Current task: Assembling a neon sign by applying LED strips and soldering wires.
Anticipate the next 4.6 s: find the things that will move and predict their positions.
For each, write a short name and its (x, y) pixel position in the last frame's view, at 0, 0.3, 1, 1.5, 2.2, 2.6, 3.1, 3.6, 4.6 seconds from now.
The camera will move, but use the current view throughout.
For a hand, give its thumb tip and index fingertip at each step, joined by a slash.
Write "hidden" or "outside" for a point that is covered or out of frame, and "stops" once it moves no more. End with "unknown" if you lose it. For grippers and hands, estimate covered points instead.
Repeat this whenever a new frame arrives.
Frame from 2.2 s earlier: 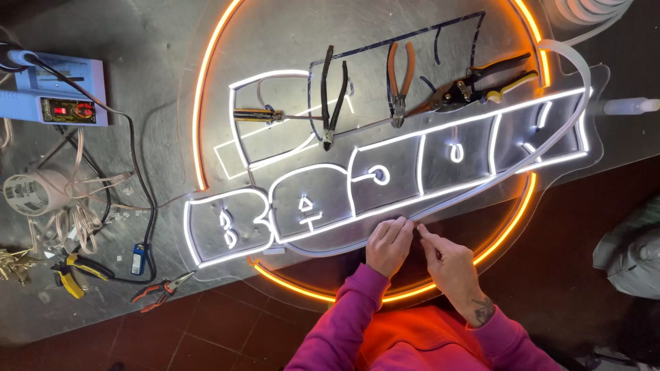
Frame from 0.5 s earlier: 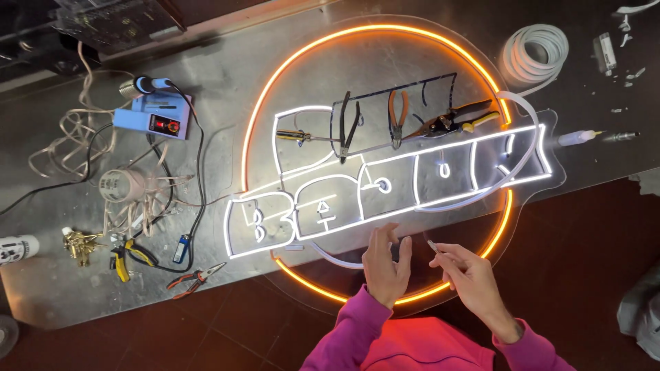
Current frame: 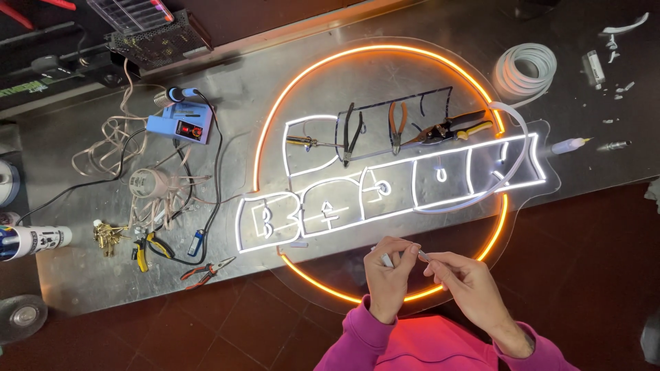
short white LED neon strip: (387, 260) (385, 264) (388, 269) (373, 282) (378, 274) (374, 271) (376, 263) (374, 256) (373, 254)
thin metal craft knife: (426, 257) (430, 257) (423, 259) (430, 259) (446, 261) (441, 275) (441, 278) (442, 281) (451, 274)
left hand: (416, 251)/(417, 249) (419, 251)/(418, 252) (413, 254)/(416, 256) (426, 288)/(414, 237) (426, 275)/(432, 283) (429, 278)/(433, 281) (430, 280)/(434, 281) (430, 283)/(433, 281) (441, 281)/(441, 277)
right hand: (433, 267)/(422, 262) (433, 269)/(433, 255) (431, 261)/(420, 273) (417, 278)/(419, 276) (451, 272)/(443, 269) (445, 282)/(445, 287) (449, 282)/(461, 296) (445, 285)/(459, 297) (455, 278)/(452, 288)

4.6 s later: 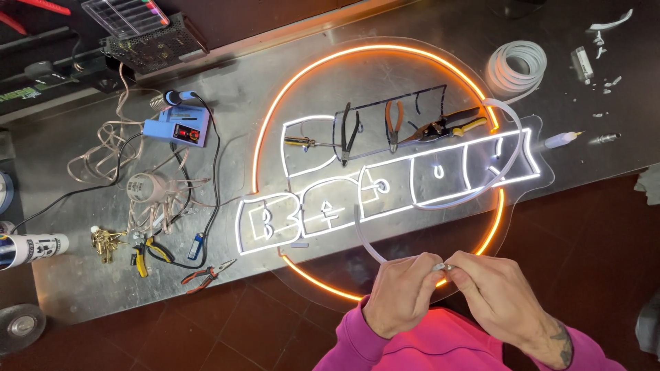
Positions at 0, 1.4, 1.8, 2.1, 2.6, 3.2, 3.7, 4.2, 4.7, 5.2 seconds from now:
short white LED neon strip: (371, 250) (376, 257) (367, 252) (365, 255) (376, 257) (380, 259) (360, 261) (412, 277) (404, 276) (392, 255)
thin metal craft knife: (449, 268) (438, 294) (443, 267) (442, 274) (442, 281) (443, 286) (464, 267) (454, 224) (463, 252) (513, 230)
left hand: (439, 274)/(438, 270) (438, 294)/(444, 281) (420, 272)/(420, 265) (421, 275)/(424, 268) (429, 285)/(427, 279) (436, 292)/(435, 282) (433, 283)/(433, 270) (416, 284)/(397, 243) (414, 286)/(409, 252) (331, 276)/(328, 266)
right hand: (453, 271)/(450, 281) (435, 286)/(406, 281) (458, 274)/(435, 263) (460, 281)/(440, 274) (458, 286)/(440, 280) (454, 290)/(440, 290) (434, 280)/(437, 281) (436, 232)/(430, 230) (435, 259)/(432, 262) (482, 233)/(475, 235)

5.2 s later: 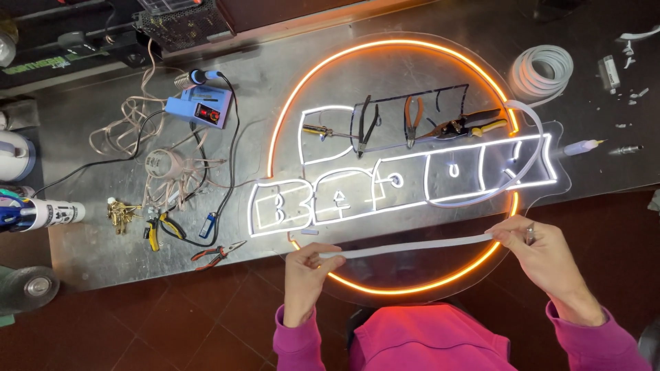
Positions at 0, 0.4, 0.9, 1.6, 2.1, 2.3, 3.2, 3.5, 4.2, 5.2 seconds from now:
short white LED neon strip: (404, 247) (374, 258) (385, 254) (392, 255) (397, 248) (394, 247) (404, 246) (394, 244) (390, 246) (375, 254)
thin metal craft knife: (530, 234) (452, 271) (457, 263) (457, 269) (457, 274) (458, 274) (458, 268) (458, 269) (454, 264) (477, 271)
left hand: (342, 262)/(340, 252) (336, 226)/(352, 229) (439, 265)/(441, 277) (445, 268)/(450, 274) (450, 274)/(451, 277) (452, 273)/(451, 276) (451, 272)/(451, 280) (451, 271)/(447, 278) (447, 267)/(444, 273) (433, 262)/(436, 267)
right hand: (498, 234)/(490, 236) (433, 281)/(426, 277) (467, 274)/(451, 259) (458, 280)/(461, 276) (462, 280)/(474, 285) (463, 281)/(472, 282) (460, 271)/(469, 274) (462, 274)/(471, 276) (463, 274)/(469, 275) (459, 287)/(463, 282)

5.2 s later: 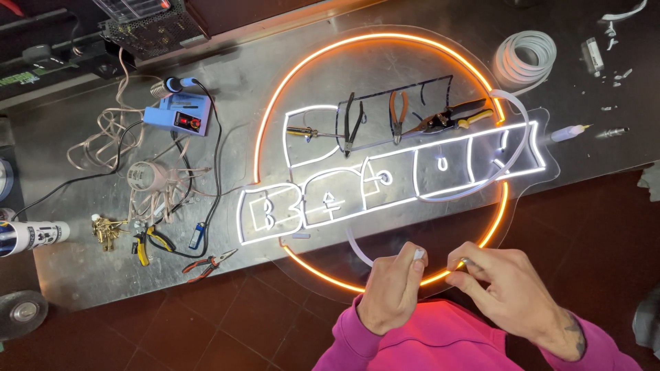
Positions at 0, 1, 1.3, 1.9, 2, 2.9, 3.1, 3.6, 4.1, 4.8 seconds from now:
short white LED neon strip: (363, 257) (389, 255) (388, 261) (385, 241) (389, 242) (394, 247) (400, 247) (403, 246) (397, 250) (318, 296)
thin metal craft knife: (467, 264) (460, 271) (457, 275) (461, 262) (467, 268) (454, 284) (454, 287) (453, 290) (455, 293) (406, 222)
left hand: (422, 260)/(426, 265) (448, 309)/(455, 279) (456, 307)/(466, 292) (429, 270)/(434, 262) (435, 273)/(435, 265) (443, 287)/(442, 282) (445, 289)/(443, 282) (447, 293)/(441, 285) (446, 297)/(444, 287) (370, 298)/(368, 279)
right hand: (451, 281)/(455, 276) (450, 297)/(460, 301) (447, 302)/(457, 296) (473, 272)/(461, 266) (472, 278)/(462, 269) (464, 293)/(450, 284) (465, 295)/(451, 287) (464, 297)/(444, 284) (464, 296)/(448, 290) (403, 228)/(402, 220)

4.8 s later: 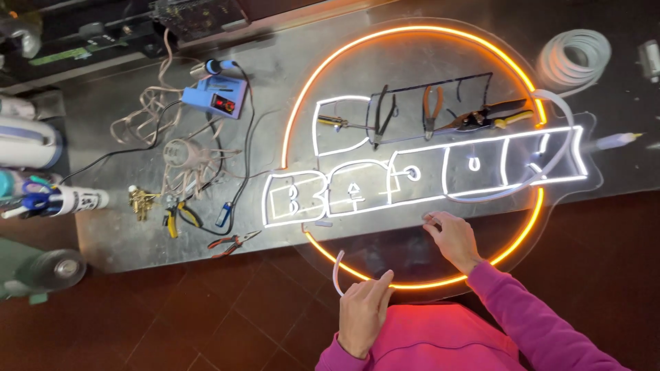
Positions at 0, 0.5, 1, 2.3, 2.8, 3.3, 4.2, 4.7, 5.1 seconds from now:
short white LED neon strip: (338, 283) (324, 307) (308, 323) (322, 263) (200, 303) (222, 287) (222, 285) (198, 283) (184, 286)
thin metal craft knife: (431, 222) (376, 221) (284, 203) (348, 214) (251, 240) (178, 216) stops
left hand: (390, 291)/(390, 273) (356, 315)/(355, 309) (329, 318)/(321, 298) (310, 298)/(309, 292) (214, 305)/(215, 300) (243, 283)/(246, 283) (236, 280)/(245, 280) (227, 275)/(240, 278) (173, 271)/(171, 264)
right hand: (427, 228)/(427, 220) (372, 225)/(382, 230) (277, 211)/(280, 211) (333, 223)/(328, 223) (263, 247)/(258, 237) (199, 229)/(193, 229) (220, 260)/(220, 260) (222, 280)/(222, 279) (221, 279)/(221, 277)

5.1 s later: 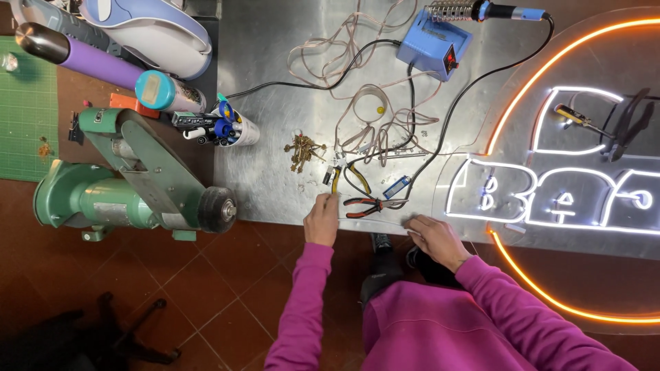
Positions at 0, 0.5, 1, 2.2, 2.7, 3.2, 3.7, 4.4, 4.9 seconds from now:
left hand: (335, 203)/(336, 195) (335, 198)/(337, 194) (327, 220)/(329, 220) (397, 235)/(398, 234) (401, 233)/(402, 233) (396, 231)/(399, 238) (390, 246)/(390, 248) (400, 233)/(399, 235) (415, 233)/(413, 238)
right hand: (409, 233)/(410, 231) (413, 229)/(408, 231) (397, 227)/(392, 226) (402, 235)/(400, 226) (411, 228)/(406, 230) (414, 225)/(408, 231) (417, 225)/(409, 231) (407, 227)/(406, 231) (412, 227)/(413, 212)

